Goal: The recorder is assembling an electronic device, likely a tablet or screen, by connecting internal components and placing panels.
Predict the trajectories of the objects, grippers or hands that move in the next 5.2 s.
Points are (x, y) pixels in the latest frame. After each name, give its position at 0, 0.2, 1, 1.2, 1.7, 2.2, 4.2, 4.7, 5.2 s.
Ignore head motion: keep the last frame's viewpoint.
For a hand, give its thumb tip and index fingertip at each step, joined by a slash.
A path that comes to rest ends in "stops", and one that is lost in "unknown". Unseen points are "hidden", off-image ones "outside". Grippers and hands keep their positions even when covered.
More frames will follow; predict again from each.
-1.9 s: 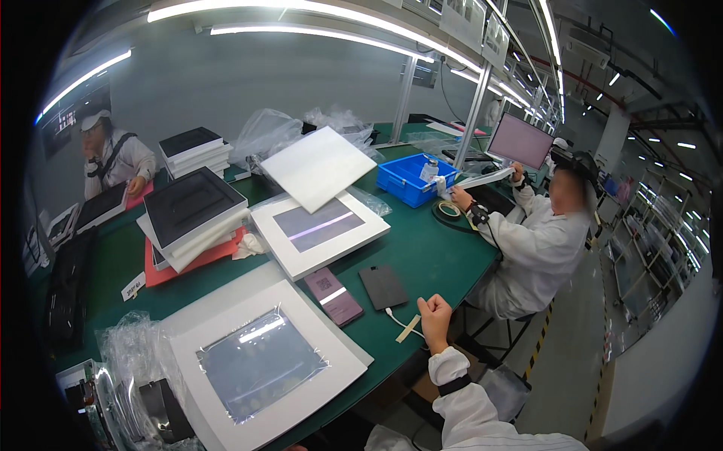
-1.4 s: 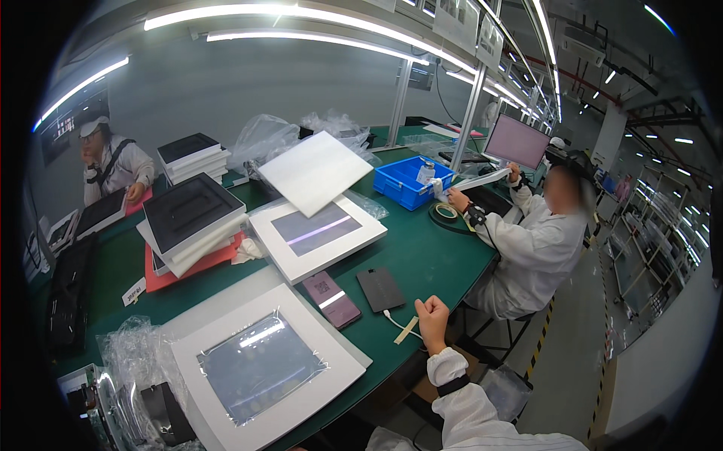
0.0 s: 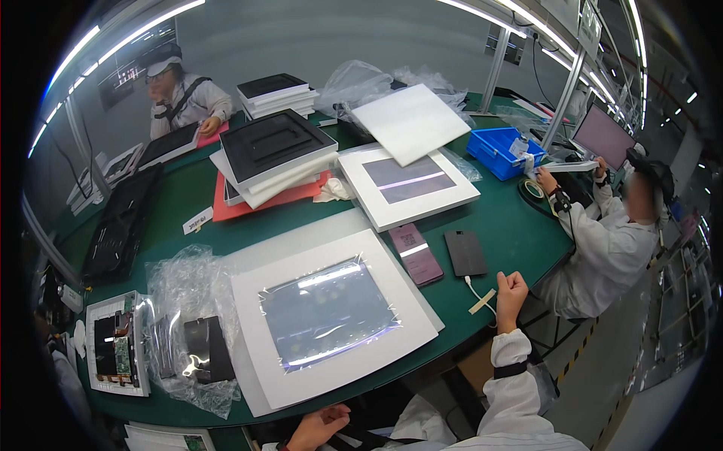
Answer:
left hand: (347, 421)/(345, 412) (348, 417)/(345, 409) (337, 407)/(337, 408) (329, 399)/(333, 405) (334, 412)/(340, 406) (333, 420)/(336, 404) (341, 423)/(344, 413) stops

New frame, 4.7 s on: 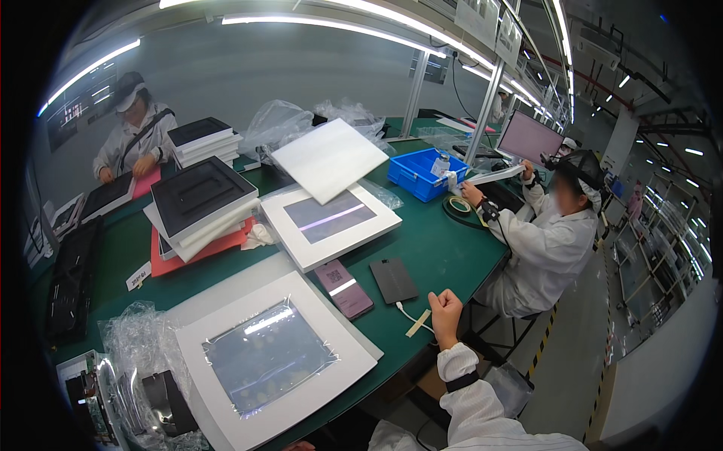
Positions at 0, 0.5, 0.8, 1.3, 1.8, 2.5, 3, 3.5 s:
left hand: outside/(315, 449) outside/(313, 447) (301, 448)/(304, 445) (316, 450)/(310, 446) stops

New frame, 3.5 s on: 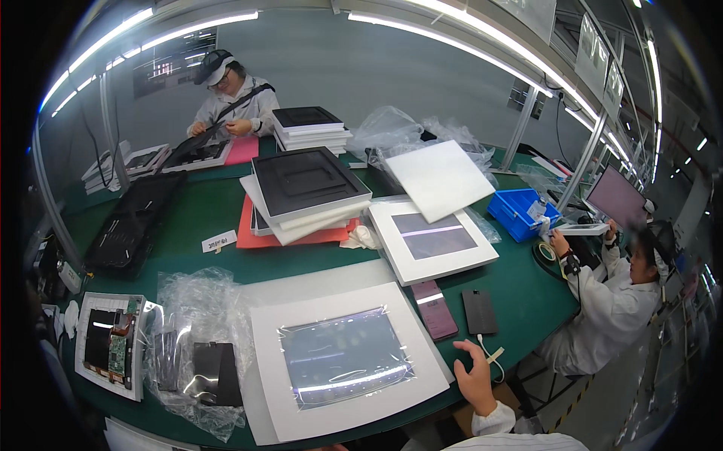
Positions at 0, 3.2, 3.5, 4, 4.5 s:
right hand: (459, 362)/(459, 346) (428, 317)/(447, 288) (417, 311)/(439, 280) (428, 320)/(448, 285) (470, 349)/(478, 357)

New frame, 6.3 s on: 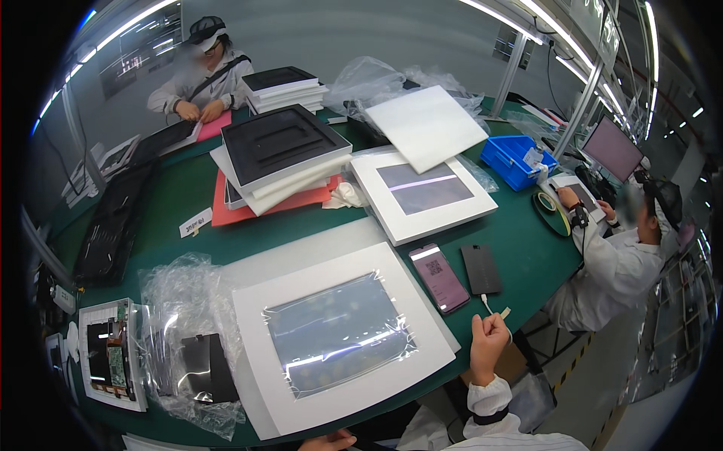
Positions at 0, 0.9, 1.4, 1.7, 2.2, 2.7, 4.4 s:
left hand: (354, 440)/(354, 441) (347, 437)/(346, 435) (348, 437)/(348, 435) (339, 439)/(337, 435) (345, 435)/(345, 433) (353, 431)/(351, 428) (347, 437)/(346, 435)
right hand: (477, 315)/(488, 332) (473, 315)/(482, 333) (474, 314)/(481, 332) (464, 313)/(472, 331) (470, 314)/(478, 331) stops

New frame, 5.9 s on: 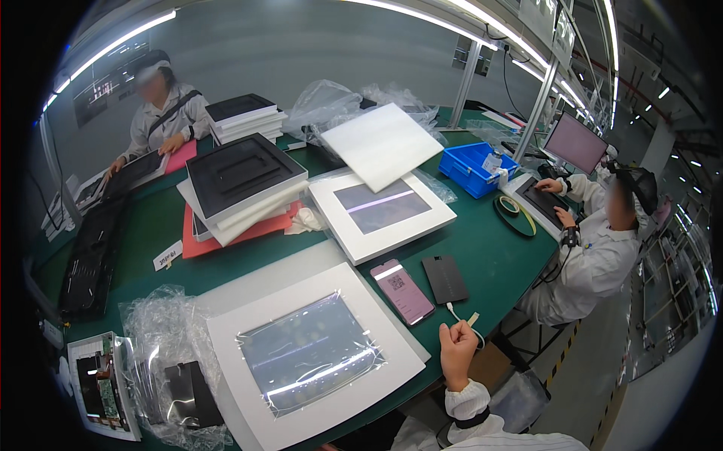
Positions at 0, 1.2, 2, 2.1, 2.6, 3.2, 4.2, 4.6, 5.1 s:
dark gray flat panel: (445, 280) (445, 280) (445, 280) (445, 280) (445, 280) (432, 269) (278, 317) (168, 319) (180, 328)
white cable with tan tag: (459, 318) (459, 318) (459, 318) (459, 318) (451, 321) (451, 309) stops
left hand: outside outside outside outside (468, 404)/(466, 385) (435, 276)/(429, 283) (275, 345)/(281, 324) (158, 320)/(162, 319) (209, 417)/(206, 384)

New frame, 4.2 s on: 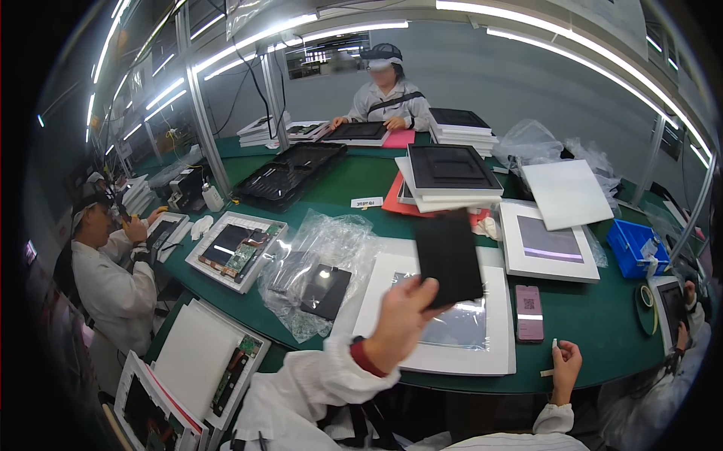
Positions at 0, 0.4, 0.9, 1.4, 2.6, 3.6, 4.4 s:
dark gray flat panel: (448, 259) (351, 238) (356, 249) stops
dark gray flat panel: (325, 292) (325, 292) (325, 292) (327, 286) (332, 274) (328, 267) (531, 333)
left hand: (433, 277)/(443, 272) (341, 236)/(342, 238) (325, 314)/(346, 293) (317, 307)/(335, 293) (325, 291)/(338, 283) (309, 266)/(309, 256) (515, 371)/(529, 360)

